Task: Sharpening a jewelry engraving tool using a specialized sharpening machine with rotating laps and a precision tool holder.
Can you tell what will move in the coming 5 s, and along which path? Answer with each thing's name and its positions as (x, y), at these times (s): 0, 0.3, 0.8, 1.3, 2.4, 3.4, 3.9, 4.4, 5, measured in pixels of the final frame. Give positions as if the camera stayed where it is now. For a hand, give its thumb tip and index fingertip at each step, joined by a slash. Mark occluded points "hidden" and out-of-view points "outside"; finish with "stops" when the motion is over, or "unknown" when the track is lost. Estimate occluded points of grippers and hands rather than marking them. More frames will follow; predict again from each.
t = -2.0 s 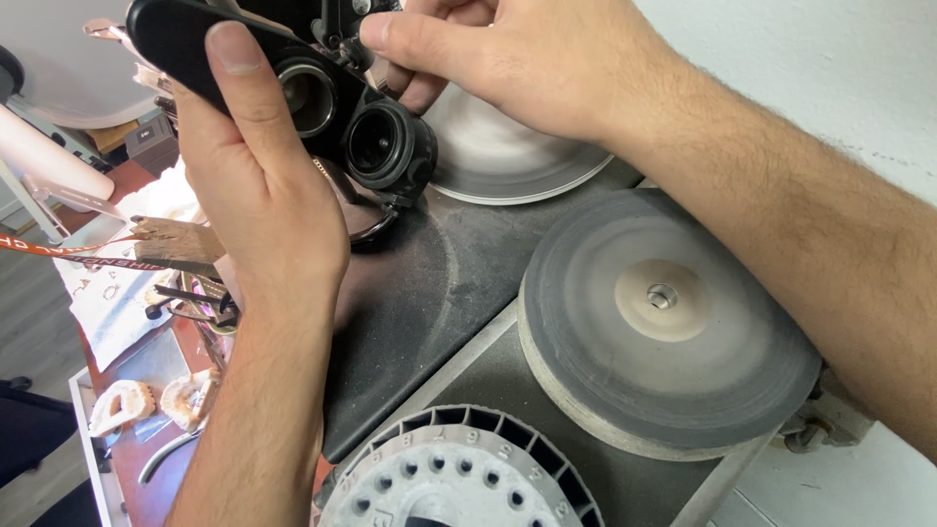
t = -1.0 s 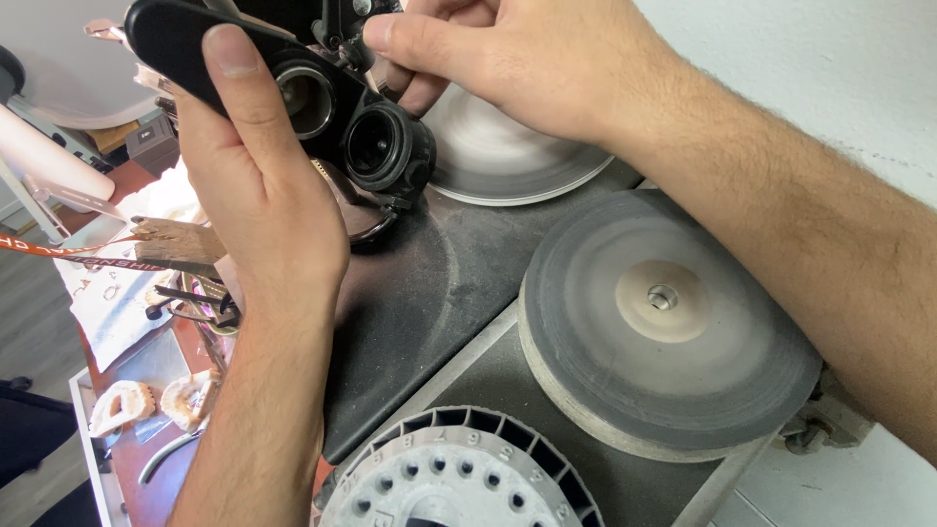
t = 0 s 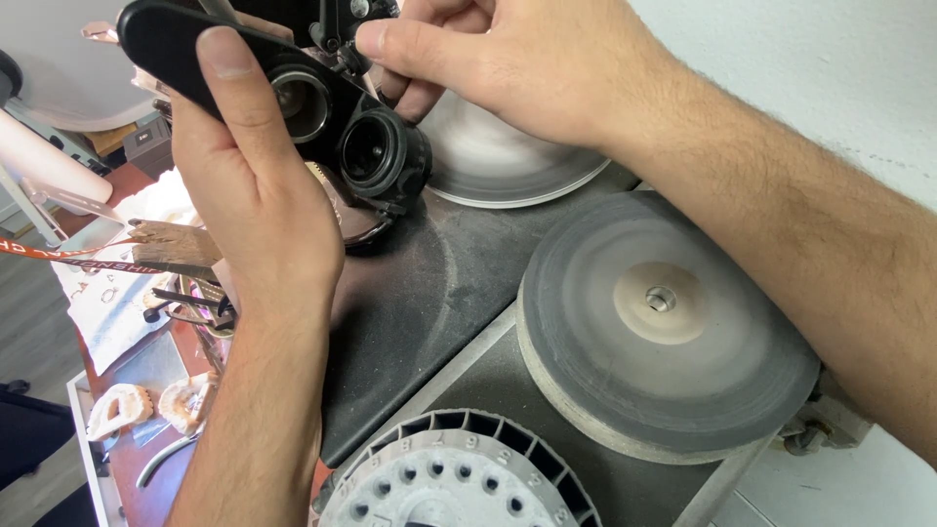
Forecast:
left hand: (211, 56)/(266, 33) (208, 55)/(271, 46) (219, 61)/(261, 29) (209, 58)/(264, 30) (208, 62)/(251, 18) (215, 64)/(255, 27) (207, 63)/(256, 31) (201, 59)/(256, 25) (212, 64)/(259, 36)

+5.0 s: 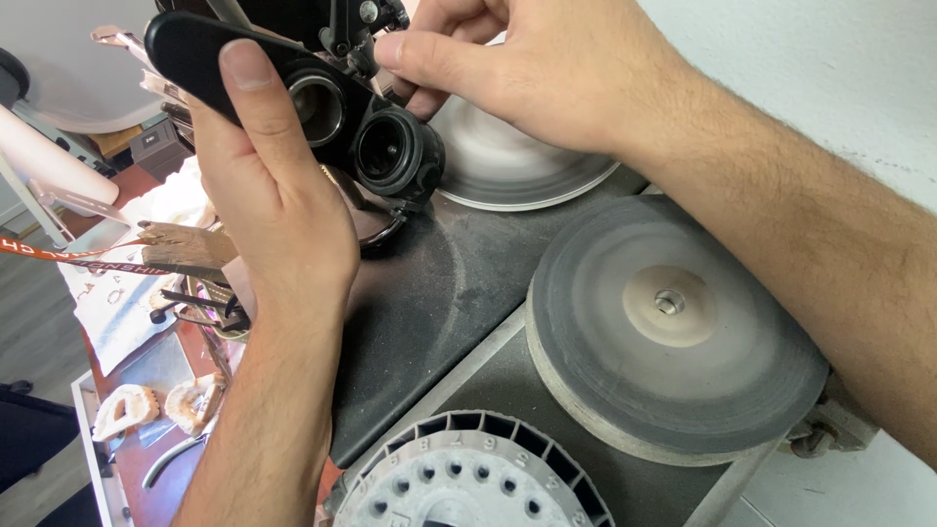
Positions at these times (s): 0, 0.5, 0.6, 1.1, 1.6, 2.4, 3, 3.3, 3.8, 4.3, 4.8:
black sharpening tool holder with angle dials: (334, 123) (333, 129) (329, 125) (330, 126) (334, 124) (334, 125) (298, 132) (288, 136) (274, 135) (261, 134) (241, 136)
left hand: (233, 69)/(275, 42) (223, 64)/(281, 42) (223, 64)/(275, 36) (222, 67)/(272, 25) (232, 68)/(274, 37) (230, 67)/(273, 33) (159, 49)/(305, 54) (148, 48)/(305, 61) (129, 42)/(307, 56) (134, 38)/(311, 58) (107, 42)/(294, 60)
right hand: (378, 51)/(391, 84) (372, 49)/(394, 85) (368, 47)/(394, 89) (369, 51)/(390, 88) (375, 47)/(387, 85) (376, 50)/(391, 84) (375, 35)/(393, 77) (372, 40)/(394, 79) (379, 29)/(404, 79) (384, 35)/(402, 82) (417, 10)/(420, 55)

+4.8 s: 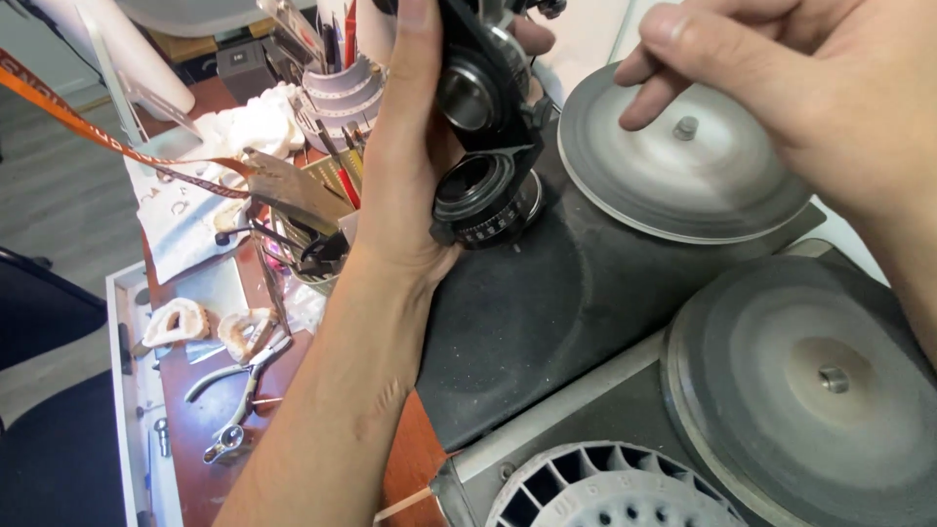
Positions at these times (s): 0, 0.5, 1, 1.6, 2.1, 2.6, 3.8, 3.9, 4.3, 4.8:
black sharpening tool holder with angle dials: (476, 117) (476, 120) (477, 119) (469, 114) (463, 108) (463, 108) (464, 104) (461, 103) (465, 103) (472, 110)
left hand: (413, 2)/(541, 50) (416, 8)/(542, 51) (418, 1)/(559, 57) (419, 0)/(549, 72) (413, 22)/(522, 69) outside/(543, 64) outside/(541, 64) outside/(541, 61) outside/(543, 52) outside/(543, 42)
right hand: (654, 20)/(630, 64) (660, 25)/(635, 69) (673, 23)/(652, 97) outside/(688, 52) outside outside outside/(700, 20) outside/(698, 13) outside (551, 176)/(533, 100)

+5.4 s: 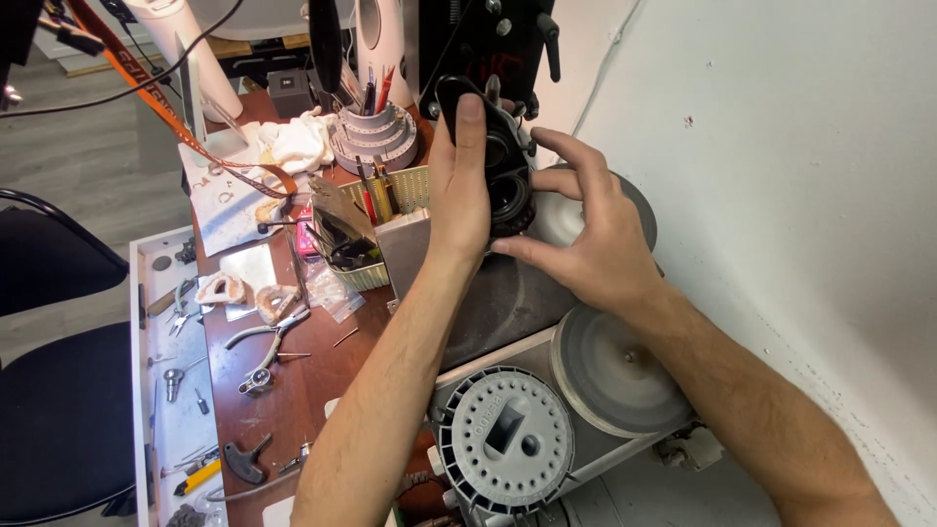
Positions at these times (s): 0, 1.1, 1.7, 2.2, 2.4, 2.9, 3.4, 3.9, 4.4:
black sharpening tool holder with angle dials: (496, 158) (488, 168) (484, 170) (480, 171) (478, 170) (484, 168) (481, 168) (479, 169) (473, 173)
left hand: (465, 101)/(507, 105) (440, 137)/(485, 119) (433, 133)/(497, 139) (431, 127)/(503, 142) (430, 127)/(497, 141) (436, 131)/(470, 178) (439, 134)/(457, 183) (434, 131)/(478, 173) (431, 123)/(509, 150)
right hand: (494, 251)/(539, 132) (500, 257)/(545, 128) (495, 258)/(542, 174) (475, 256)/(518, 198) (474, 255)/(533, 184) (477, 222)/(499, 232) (481, 223)/(498, 235) (489, 250)/(493, 207) (470, 259)/(504, 213)

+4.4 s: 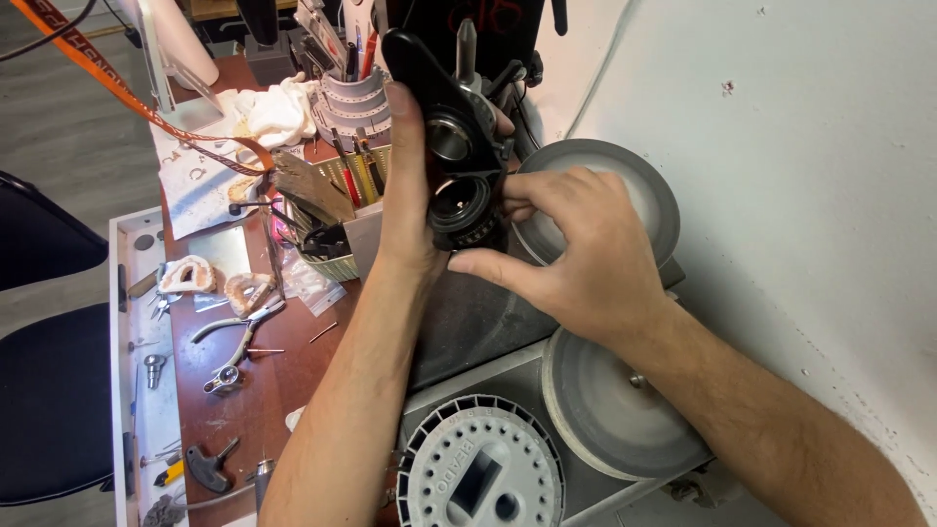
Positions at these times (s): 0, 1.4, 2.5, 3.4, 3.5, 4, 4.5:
left hand: (393, 88)/(503, 127) (393, 96)/(501, 124) (395, 99)/(483, 121) (391, 104)/(493, 132) stops
right hand: (451, 266)/(496, 209) (493, 227)/(494, 194) (499, 228)/(493, 206) (474, 260)/(503, 195) (469, 264)/(503, 198) (465, 259)/(502, 198) (475, 252)/(488, 203)

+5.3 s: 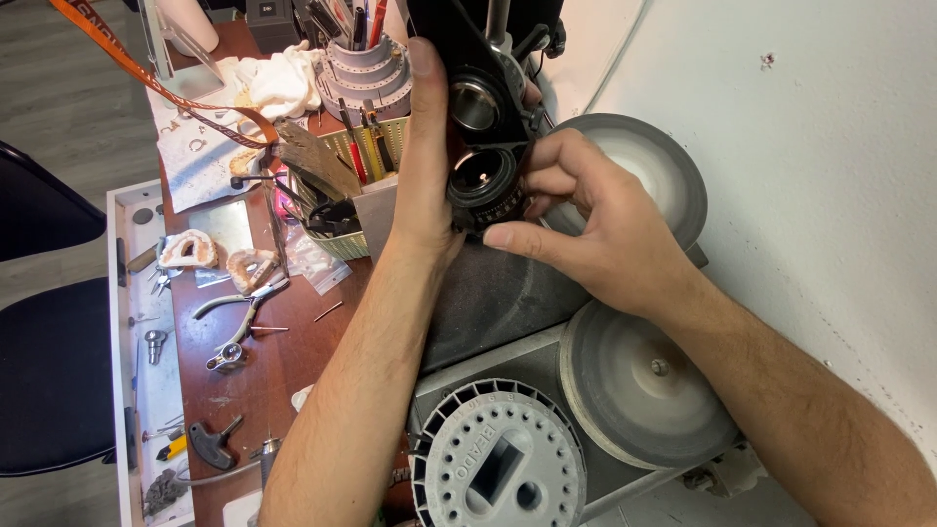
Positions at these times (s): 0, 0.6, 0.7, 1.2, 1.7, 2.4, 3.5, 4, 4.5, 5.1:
right hand: (492, 236)/(513, 184) (499, 224)/(500, 192) (503, 224)/(499, 191) (504, 223)/(489, 180) (565, 167)/(524, 147) (534, 186)/(521, 168) (484, 237)/(507, 172) (496, 228)/(495, 184) (507, 216)/(495, 200) (489, 245)/(500, 167)

